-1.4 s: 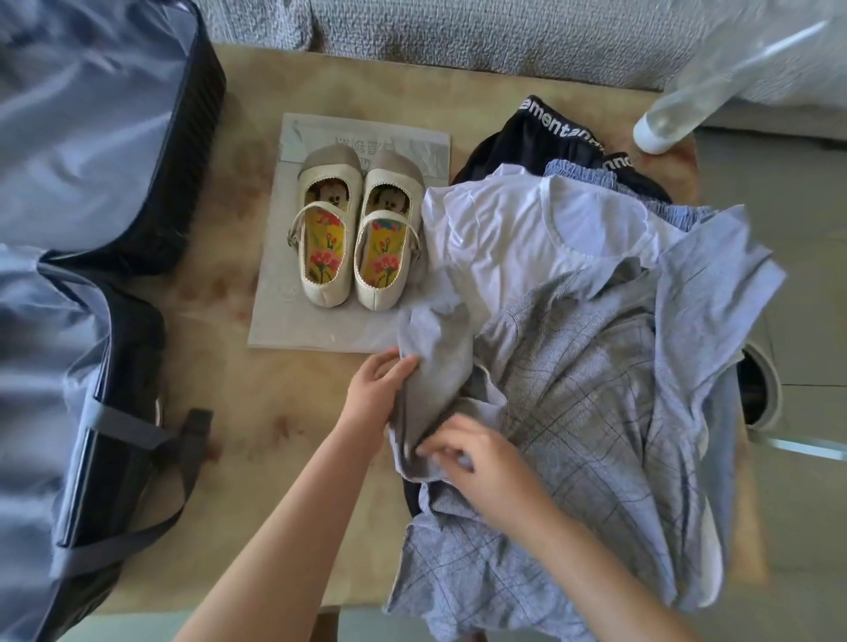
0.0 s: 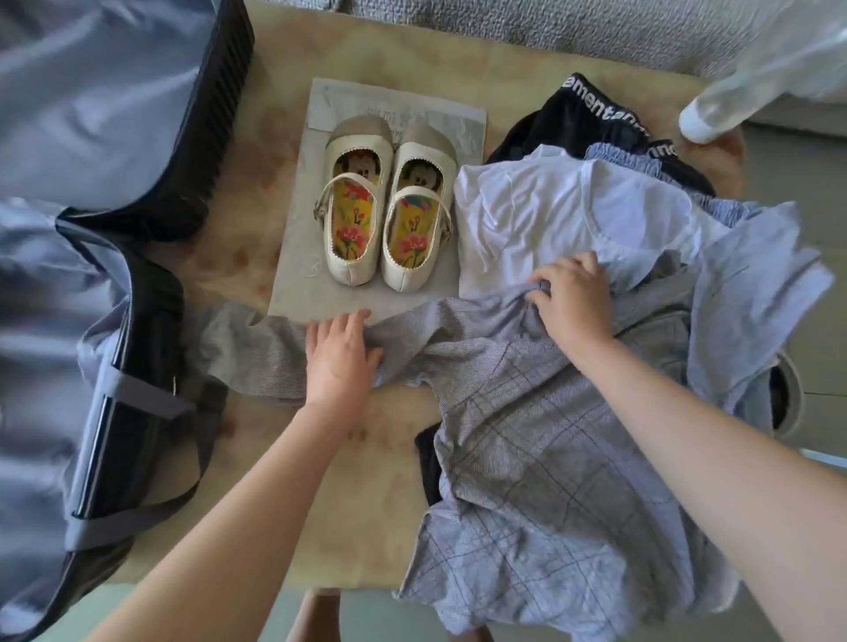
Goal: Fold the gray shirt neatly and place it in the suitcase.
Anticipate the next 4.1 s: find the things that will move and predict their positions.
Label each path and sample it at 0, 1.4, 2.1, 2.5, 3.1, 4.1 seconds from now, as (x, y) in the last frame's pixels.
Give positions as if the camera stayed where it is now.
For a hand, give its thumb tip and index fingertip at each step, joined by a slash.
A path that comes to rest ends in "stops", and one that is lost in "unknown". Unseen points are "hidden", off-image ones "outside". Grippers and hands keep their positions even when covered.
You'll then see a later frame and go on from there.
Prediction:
gray checked long-sleeve shirt: (562, 443) (520, 400) (536, 397) (525, 398) (507, 406) (468, 409)
left hand: (373, 340)/(363, 310) (284, 331)/(269, 303) (417, 502)/(394, 520) (363, 523)/(352, 538) (322, 479)/(317, 466) (238, 350)/(244, 348)
right hand: (526, 289)/(532, 280) (429, 222)/(422, 169) (421, 462)/(375, 453) (366, 457)/(358, 463) (360, 387)/(344, 362) (293, 200)/(297, 196)

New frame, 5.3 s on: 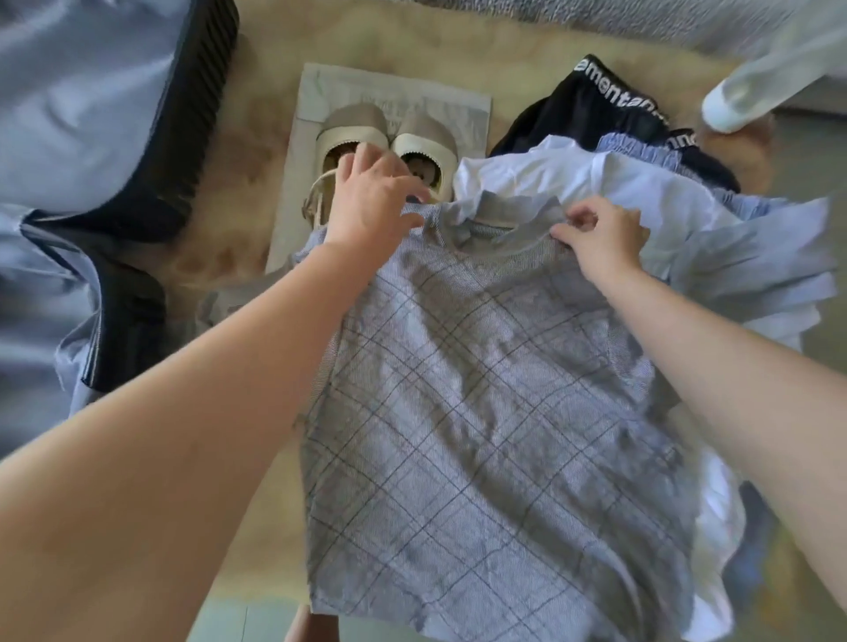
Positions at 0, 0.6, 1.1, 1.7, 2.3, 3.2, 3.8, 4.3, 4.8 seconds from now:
gray checked long-sleeve shirt: (496, 410) (491, 379) (498, 399) (490, 388) (503, 402) (544, 407) (577, 413) (515, 382) (572, 396)
left hand: (426, 213)/(425, 183) (387, 149)/(379, 149) (446, 190)/(480, 167) (418, 142)/(408, 141) (531, 302)/(553, 281) (651, 259)/(629, 242) (668, 227)/(674, 203) (645, 352)/(654, 305) (655, 284)/(642, 274)
right hand: (551, 222)/(561, 215) (565, 162)/(569, 148) (566, 209)/(562, 177) (551, 165)/(553, 167) (673, 304)/(695, 284) (754, 348)/(762, 362) (779, 343)/(799, 348) (811, 276)/(807, 283) (807, 298)/(816, 296)

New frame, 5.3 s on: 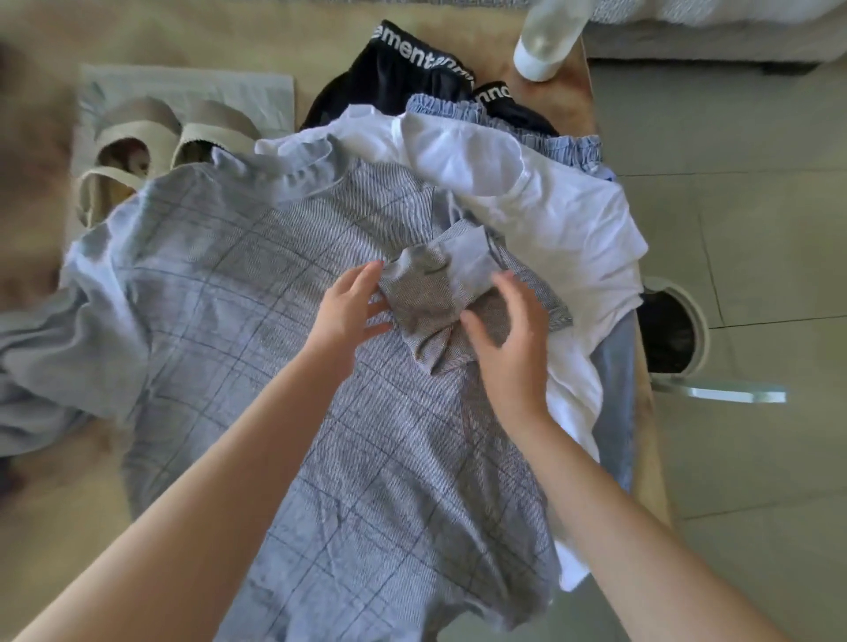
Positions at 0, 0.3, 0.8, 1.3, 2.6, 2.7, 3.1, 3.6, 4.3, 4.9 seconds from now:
gray checked long-sleeve shirt: (337, 397) (339, 399) (325, 400) (300, 397) (313, 386) (293, 387) (282, 397) (311, 391) (307, 391) (290, 393)
left hand: (378, 264)/(385, 265) (355, 268)/(373, 263) (277, 299)/(276, 281) (143, 292)/(157, 278) (77, 400)/(43, 348) (46, 393)/outside (57, 374)/(14, 356) (100, 414)/(64, 386) (96, 431)/(61, 411) (89, 348)/(110, 335)
right hand: (465, 310)/(488, 281) (457, 265)/(468, 271) (449, 278)/(427, 246) (421, 250)/(428, 245) (206, 366)/(213, 309) (175, 385)/(180, 331) (153, 419)/(147, 372) (131, 417)/(138, 412) (110, 395)/(121, 393) (61, 344)/(117, 324)

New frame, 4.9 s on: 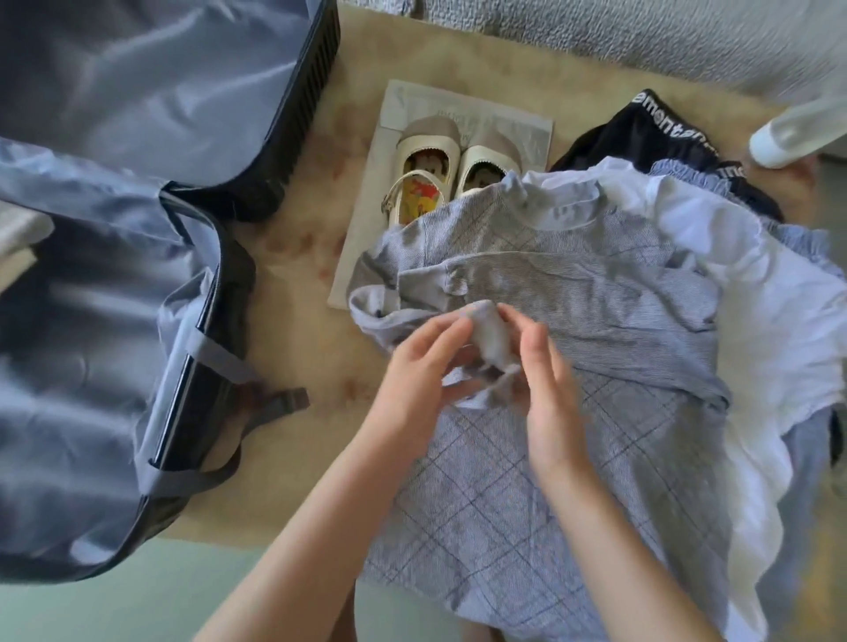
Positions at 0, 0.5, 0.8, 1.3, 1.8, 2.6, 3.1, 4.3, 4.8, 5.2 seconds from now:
gray checked long-sleeve shirt: (556, 397) (546, 392) (544, 391) (535, 387) (536, 388) (535, 392) (516, 381) (526, 391) (534, 390) (536, 391)
left hand: (467, 324)/(485, 318) (409, 356)/(402, 307) (386, 284)/(388, 267) (405, 236)/(367, 226) (375, 260)/(359, 241) (387, 313)/(365, 309) (346, 333)/(340, 335) (348, 255)/(364, 228) (401, 230)/(388, 218) (461, 231)/(461, 220)
right hand: (513, 323)/(488, 310) (625, 305)/(625, 311) (661, 294)/(659, 313) (635, 301)/(629, 310) (629, 287)/(624, 303) (406, 229)/(414, 210) (389, 188)/(393, 191) (600, 293)/(621, 302) (641, 284)/(637, 290) (704, 312)/(700, 321)

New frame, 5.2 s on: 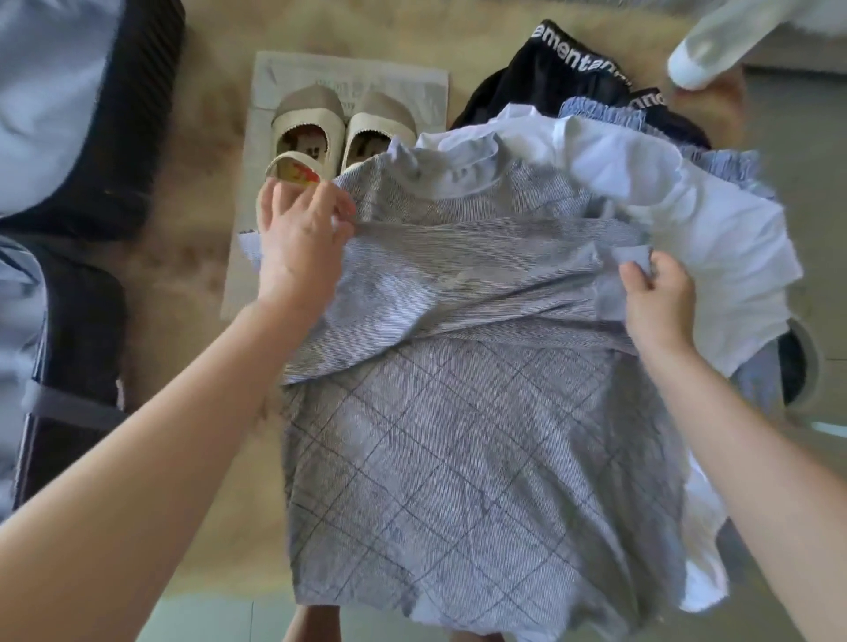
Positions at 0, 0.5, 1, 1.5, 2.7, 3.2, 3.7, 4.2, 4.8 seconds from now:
gray checked long-sleeve shirt: (470, 373) (474, 375) (473, 373) (472, 364) (478, 367) (478, 366) (472, 374) (478, 376) (522, 383)
left hand: (338, 215)/(337, 202) (376, 245)/(364, 222) (445, 330)/(468, 288) (452, 322)/(451, 263) (469, 328)/(479, 262) (469, 326)/(478, 261) (409, 314)/(417, 257) (495, 343)/(496, 310) (628, 233)/(633, 210)
right hand: (625, 262)/(623, 272) (638, 265)/(638, 276) (540, 329)/(544, 306) (550, 318)/(554, 314) (606, 251)/(625, 245) (533, 310)/(543, 281) (537, 300)/(549, 268) (623, 322)/(627, 334) (650, 331)/(656, 324)

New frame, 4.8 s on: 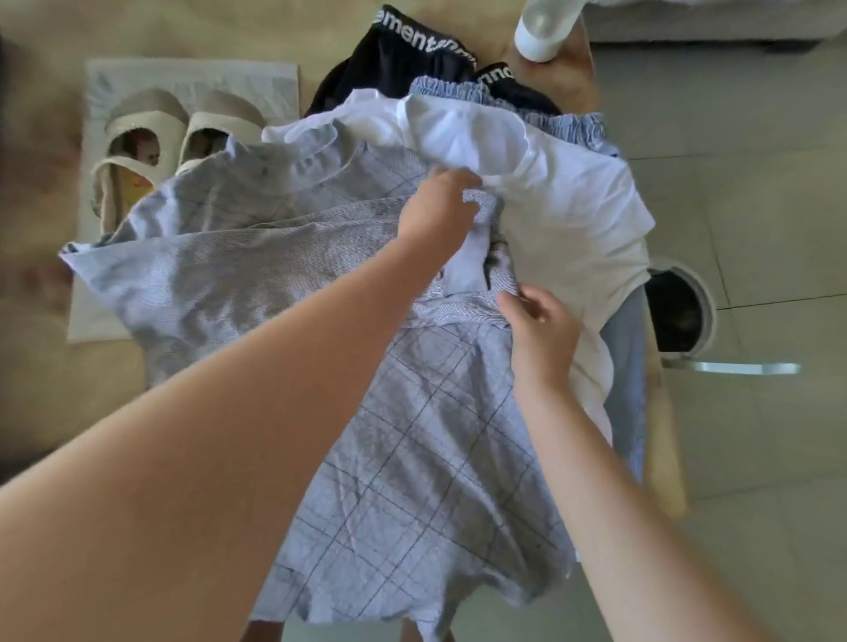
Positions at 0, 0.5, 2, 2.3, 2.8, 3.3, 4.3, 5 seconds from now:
gray checked long-sleeve shirt: (390, 364) (411, 364) (352, 366) (325, 374) (268, 370) (222, 398) (241, 392) (235, 391)
left hand: (469, 201)/(475, 179) (481, 160)/(485, 172) (425, 170)/(388, 145) (365, 190)/(341, 172) (164, 178)/(130, 142) (67, 230)/(34, 207) (57, 239)/(68, 240) (164, 427)/(137, 434)
right hand: (500, 294)/(505, 286) (500, 308)/(507, 301) (422, 343)/(434, 332) (393, 354)/(405, 344) (185, 403)/(191, 394) (109, 457)/(100, 418) (161, 147)/(192, 133) (349, 454)/(372, 431)

